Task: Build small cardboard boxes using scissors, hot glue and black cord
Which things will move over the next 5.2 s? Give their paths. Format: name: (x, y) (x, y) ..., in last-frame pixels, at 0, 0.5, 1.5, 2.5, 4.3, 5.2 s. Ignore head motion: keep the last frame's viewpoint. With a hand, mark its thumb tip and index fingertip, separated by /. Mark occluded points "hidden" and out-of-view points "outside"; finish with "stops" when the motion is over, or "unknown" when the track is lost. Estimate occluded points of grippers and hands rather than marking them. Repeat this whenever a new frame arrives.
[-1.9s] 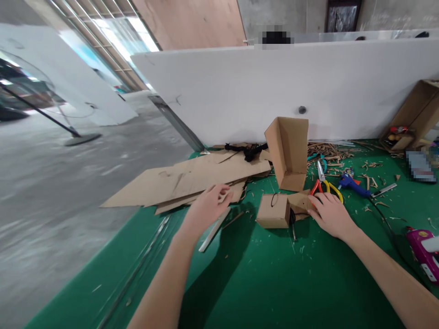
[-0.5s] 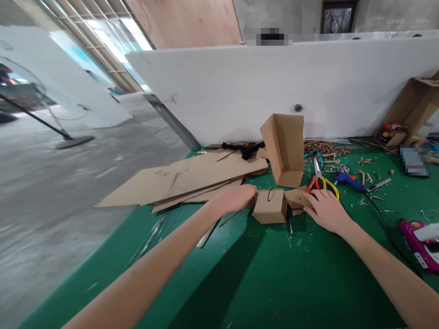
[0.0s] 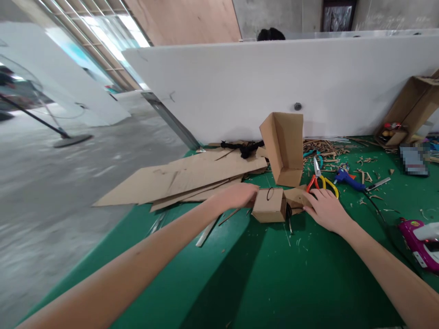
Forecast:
small cardboard box with black cord: (269, 205) (269, 205) (269, 205) (269, 205) (281, 159) hidden
long thin skewer: (287, 232) (287, 232) hidden (309, 163) (298, 108) hidden
left hand: (257, 200)/(257, 200) (247, 201)/(248, 202) (215, 198)/(217, 206) (287, 188)/(288, 185) (266, 162)/(255, 122) (318, 201)/(317, 194)
right hand: (305, 207)/(304, 195) (293, 230)/(288, 217) (285, 262)/(287, 251) (305, 165)/(296, 175) (311, 179)/(300, 143) unknown

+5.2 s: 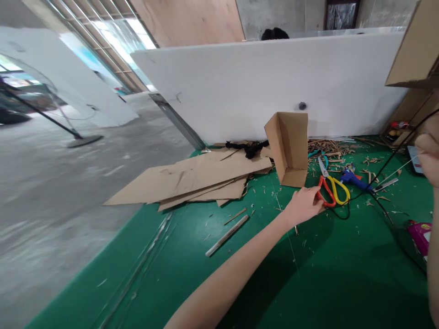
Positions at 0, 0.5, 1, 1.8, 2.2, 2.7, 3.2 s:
small cardboard box with black cord: hidden hidden hidden (406, 75) (398, 82) (388, 87) (380, 92)
small flat cardboard square: (307, 201) (310, 201) (273, 214) (260, 204) (257, 202) (259, 204) (256, 202)
long thin skewer: hidden hidden hidden (392, 166) (387, 170) (437, 82) (431, 80)
short narrow stick: (296, 228) (296, 228) (296, 228) (282, 223) (277, 221) hidden hidden
left hand: (325, 201)/(323, 194) (320, 213)/(317, 183) (302, 221)/(302, 200) (296, 223)/(296, 208) (282, 219)/(286, 198) (288, 231)/(282, 231) (282, 227)/(272, 231)

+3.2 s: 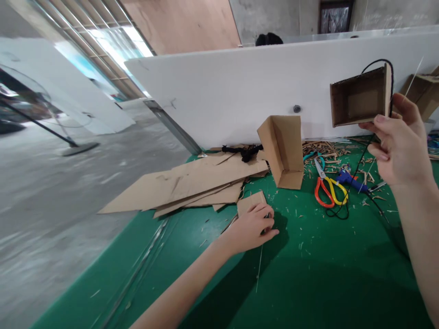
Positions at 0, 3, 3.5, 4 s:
small cardboard box with black cord: (361, 96) (299, 150) (302, 149) (294, 147)
small flat cardboard square: (251, 206) (242, 207) stops
right hand: (372, 125)/(393, 97) (310, 171)/(310, 144) (313, 169)/(313, 141) (306, 171)/(309, 136)

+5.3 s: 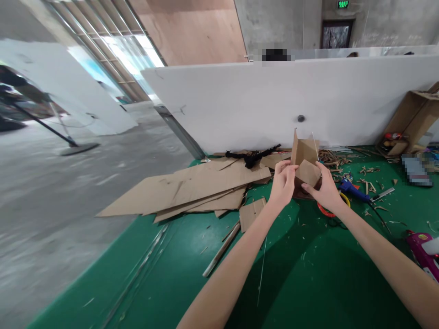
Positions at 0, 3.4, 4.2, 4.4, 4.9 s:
small cardboard box with black cord: (307, 175) (316, 196) (325, 213) (322, 207) (318, 204)
tall open cardboard shell: (303, 152) (290, 161) stops
long thin skewer: (315, 146) hidden (397, 114) (371, 108) (329, 99)
left hand: (291, 165)/(299, 168) (318, 218)/(314, 168) (329, 238)/(316, 193) (327, 227)/(310, 189) (323, 216)/(307, 186)
right hand: (303, 185)/(315, 161) (339, 151)/(330, 138) (369, 138)/(342, 129) (329, 148)/(317, 154) (305, 172)/(300, 178)

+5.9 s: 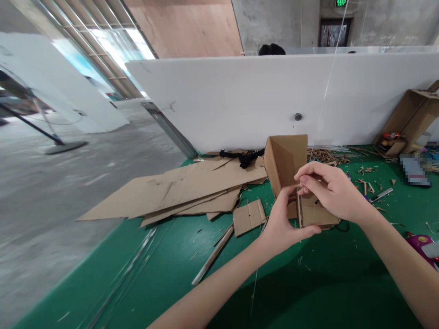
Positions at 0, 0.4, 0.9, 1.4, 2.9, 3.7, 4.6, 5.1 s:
small cardboard box with black cord: (317, 209) (315, 209) (313, 210) (313, 212) (309, 186) (293, 183) stops
long thin skewer: (327, 93) (308, 109) (312, 103) (308, 112) (320, 136) (281, 144) (274, 138) (276, 138)
left hand: (321, 231)/(304, 189) (320, 222)/(305, 189) (315, 214)/(304, 189) (315, 216)/(304, 189) (318, 198)/(305, 162) (286, 189)/(275, 163) (281, 188)/(278, 166) (282, 187)/(278, 165)
right hand: (301, 178)/(297, 184) (297, 189)/(290, 198) (297, 185)/(288, 185) (301, 179)/(292, 182) (304, 173)/(297, 179) (281, 168)/(278, 174) (296, 187)/(293, 177) (303, 185)/(300, 182)

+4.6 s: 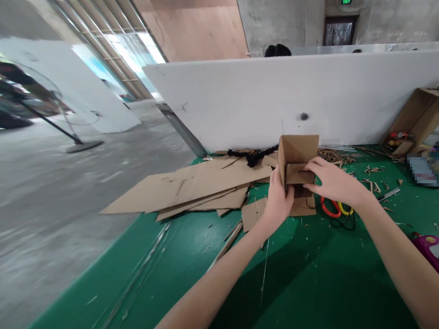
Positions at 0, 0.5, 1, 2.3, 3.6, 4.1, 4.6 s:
right hand: (305, 184)/(301, 175) (310, 183)/(308, 180) (310, 176)/(308, 182) (309, 180)/(310, 182) (293, 202)/(286, 190) unknown

